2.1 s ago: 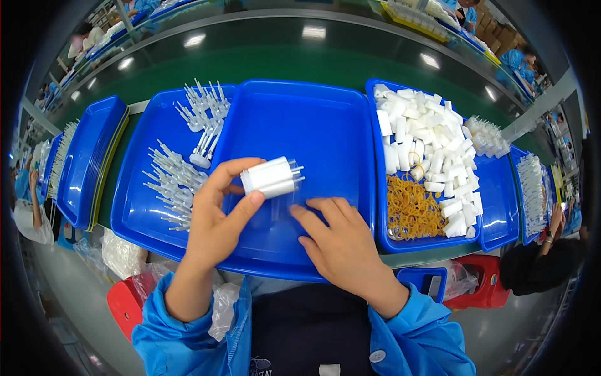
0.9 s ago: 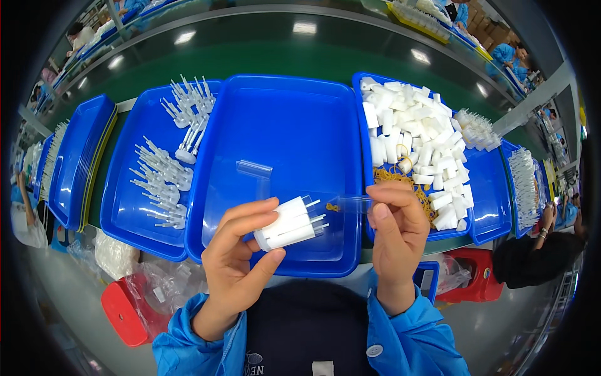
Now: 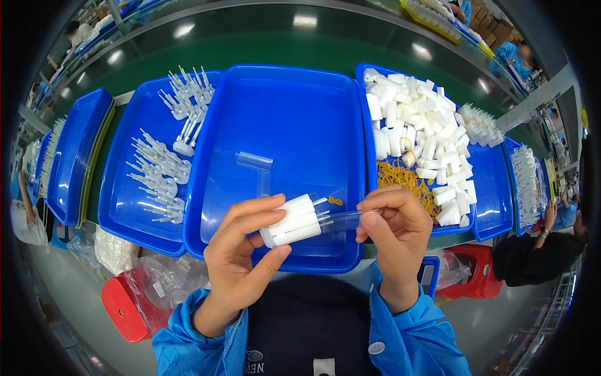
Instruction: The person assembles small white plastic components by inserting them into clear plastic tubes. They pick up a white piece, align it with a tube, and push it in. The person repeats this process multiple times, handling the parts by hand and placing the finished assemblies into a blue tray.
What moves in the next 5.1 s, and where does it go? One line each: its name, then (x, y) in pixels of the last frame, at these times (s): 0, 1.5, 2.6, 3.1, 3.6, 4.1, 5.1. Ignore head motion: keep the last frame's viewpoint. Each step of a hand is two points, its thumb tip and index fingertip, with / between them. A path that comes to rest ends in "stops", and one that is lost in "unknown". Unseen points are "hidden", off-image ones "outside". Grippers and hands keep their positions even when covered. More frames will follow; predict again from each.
bundle of white plastic parts: (294, 221) (317, 220) (273, 191) (276, 208) (298, 220) (299, 225) (303, 227)
clear plastic tube: (342, 221) (351, 200) hidden hidden hidden hidden hidden
clear plastic tube: (264, 183) (264, 183) hidden (325, 211) (381, 204) (367, 208) (355, 222)
left hand: (288, 246)/(284, 211) (317, 246)/(299, 206) (263, 207)/(253, 168) (271, 233)/(255, 191) (295, 245)/(287, 213) (297, 252)/(288, 213) (298, 254)/(302, 227)
right hand: (362, 216)/(367, 206) (296, 243)/(368, 178) (303, 233)/(307, 196) (322, 221)/(325, 200) (400, 189)/(383, 180) (374, 215)/(391, 192) (353, 227)/(370, 205)

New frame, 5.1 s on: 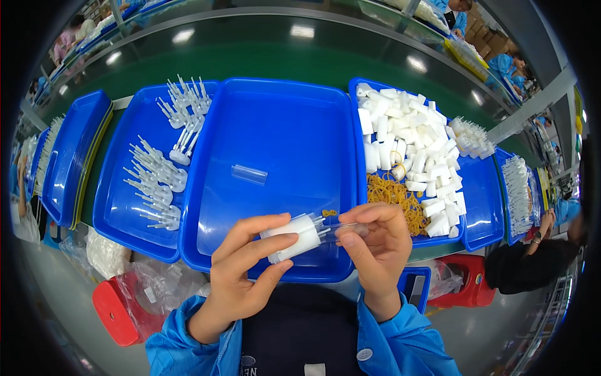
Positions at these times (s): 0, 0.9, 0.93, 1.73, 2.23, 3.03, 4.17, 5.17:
bundle of white plastic parts: (294, 237) (313, 233) (313, 233) (324, 230) (292, 209) (322, 253) (277, 225) (326, 254)
clear plastic tube: (344, 232) (334, 219) (332, 220) hidden hidden hidden hidden hidden
yellow rubber band: hidden hidden hidden hidden hidden (350, 226) (317, 241) (328, 254)
left hand: (289, 263)/(293, 237) (307, 255)/(294, 219) (307, 256)/(294, 219) (320, 250)/(317, 225) (257, 207)/(283, 187) (291, 246)/(319, 223) (239, 232)/(284, 207) (312, 262)/(327, 258)
right hand: (342, 237)/(359, 216) (294, 258)/(346, 199) (295, 258)/(346, 200) (306, 249)/(344, 201) (403, 176)/(412, 177) (364, 226)/(370, 231) (336, 270)/(351, 264) (325, 280)/(356, 196)

